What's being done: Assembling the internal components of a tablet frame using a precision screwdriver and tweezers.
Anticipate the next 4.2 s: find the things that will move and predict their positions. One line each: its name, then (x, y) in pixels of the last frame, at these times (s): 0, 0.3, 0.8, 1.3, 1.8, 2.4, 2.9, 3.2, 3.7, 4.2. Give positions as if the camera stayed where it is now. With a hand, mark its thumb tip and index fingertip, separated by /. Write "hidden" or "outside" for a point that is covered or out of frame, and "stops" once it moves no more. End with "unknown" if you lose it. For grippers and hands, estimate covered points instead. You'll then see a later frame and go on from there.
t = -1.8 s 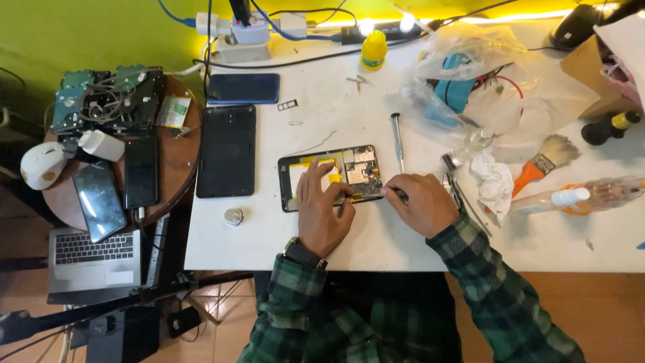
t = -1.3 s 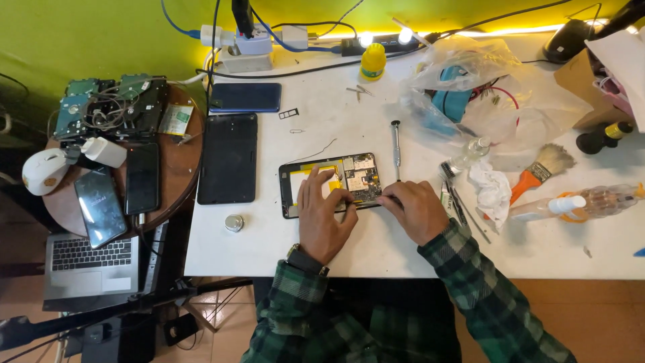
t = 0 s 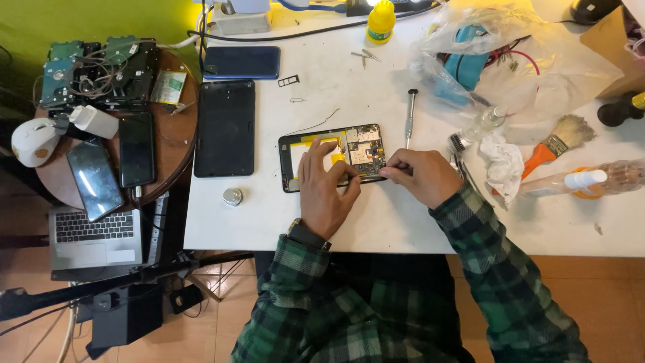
metal tweezers: (385, 176) (390, 176) (388, 178) (388, 178) (388, 178) (388, 177) (401, 162) (371, 170) (374, 171) (378, 172)
right hand: (386, 170)/(389, 172) (399, 172)/(400, 173) (393, 174)/(396, 174) (393, 173)/(394, 173) (395, 175)/(395, 175) (395, 174)/(395, 174) (396, 176)/(396, 165) (371, 177)/(370, 167) stops

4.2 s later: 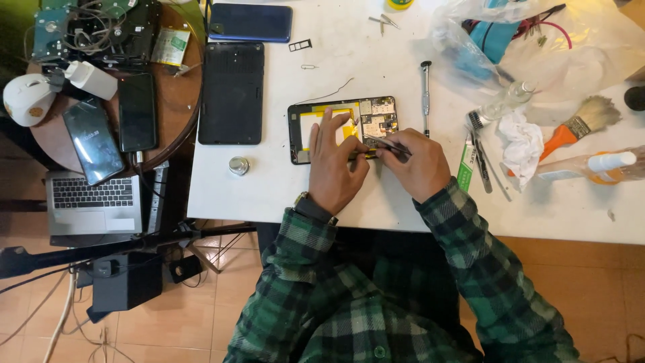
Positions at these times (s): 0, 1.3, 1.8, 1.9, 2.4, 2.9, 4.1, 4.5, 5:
metal tweezers: (390, 146) (398, 141) (384, 155) (382, 159) (386, 162) (414, 143) (384, 172) (393, 159) (457, 114)
left hand: (360, 158)/(362, 153) (365, 154)/(362, 152) (363, 157)/(365, 151) (359, 160)/(366, 152) (358, 159)/(366, 150) (365, 159)/(373, 150) (363, 165)/(372, 156) (353, 141)/(359, 136) (381, 131)/(385, 120)
right hand: (383, 149)/(385, 144) (390, 141)/(392, 139) (388, 153)/(382, 147) (387, 155)/(380, 150) (388, 155)/(380, 150) (405, 144)/(403, 130) (383, 167)/(379, 155) (395, 155)/(396, 138) (447, 132)/(445, 126)

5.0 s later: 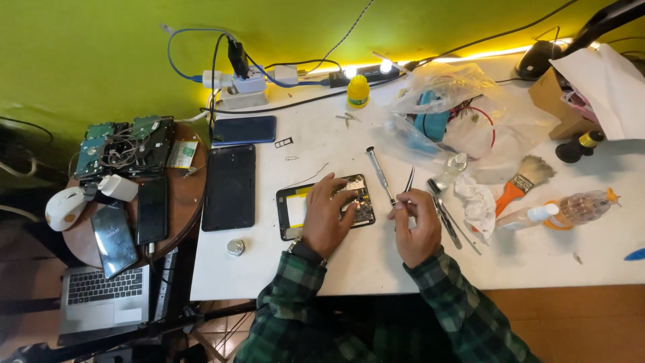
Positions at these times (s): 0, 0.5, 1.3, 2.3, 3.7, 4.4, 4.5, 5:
open tablet frame with battery and circuit board: (326, 207) (326, 206) (324, 217) (329, 234) (357, 241) (348, 238) (348, 235) (348, 204)
metal tweezers: (408, 188) (410, 194) (397, 216) (388, 217) (381, 219) (361, 238) (360, 239) (387, 193)
left hand: (354, 205)/(355, 196) (355, 206)/(356, 202) (353, 209)/(348, 192) (349, 236)/(340, 210) (320, 217)/(324, 199) (319, 225)/(318, 201) (316, 227)/(314, 203) (315, 230)/(310, 212)
right hand: (404, 202)/(401, 197) (399, 200)/(408, 184) (387, 204)/(380, 206) (371, 213)/(371, 205) (368, 220)/(365, 202) (332, 280)/(353, 236) (338, 275)/(353, 228) (371, 230)/(379, 184)

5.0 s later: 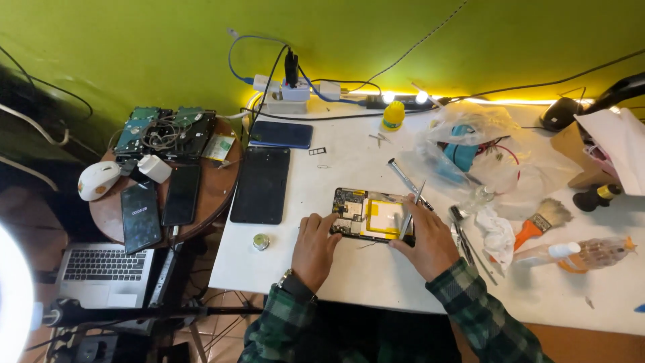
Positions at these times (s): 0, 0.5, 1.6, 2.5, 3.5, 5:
open tablet frame with battery and circuit board: (374, 216) (383, 214) (384, 212) (386, 213) stops
metal tweezers: (411, 211) (405, 187) (403, 181) (401, 199) (400, 206) (379, 237)
left hand: (339, 235)/(337, 217) (351, 240)/(350, 225) (350, 237)/(350, 226) (351, 236)/(351, 227) (350, 236)/(351, 224) (349, 232)/(350, 230)
right hand: (392, 244)/(405, 201) (409, 203)/(400, 195) (405, 186)/(407, 154) (401, 203)/(403, 192) (402, 206)/(397, 195) (379, 239)/(382, 233)

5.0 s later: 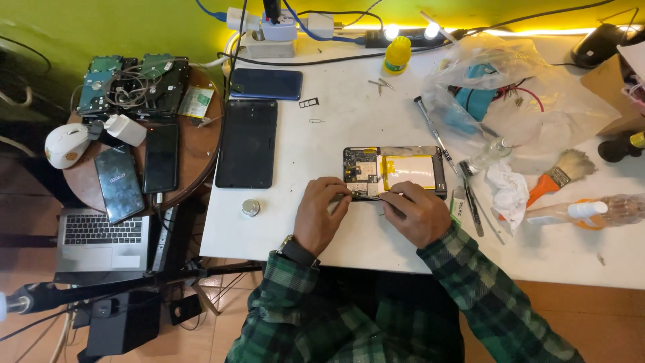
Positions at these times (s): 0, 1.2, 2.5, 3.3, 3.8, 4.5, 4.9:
left hand: (348, 197)/(348, 195) (350, 207)/(352, 203) (348, 205)/(350, 202) (351, 205)/(351, 202) (354, 202)/(349, 200) (352, 211)/(356, 201) (355, 210)/(357, 200)

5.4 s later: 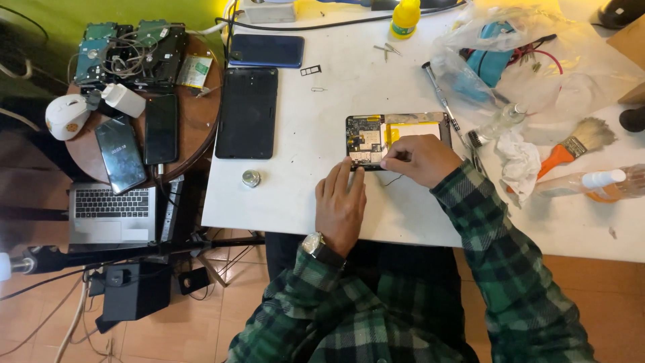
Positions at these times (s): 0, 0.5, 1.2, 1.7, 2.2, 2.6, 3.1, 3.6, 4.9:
left hand: (361, 184)/(361, 171) (360, 189)/(359, 169) (351, 183)/(357, 172) (352, 170)/(355, 168) stops
right hand: (382, 162)/(389, 163) (382, 163)/(389, 163) (385, 167)/(390, 163) (387, 175)/(389, 167) (384, 172)/(386, 166) (386, 171)/(387, 166) (386, 171)/(387, 164) (385, 171)/(386, 166) (390, 167)/(388, 166)

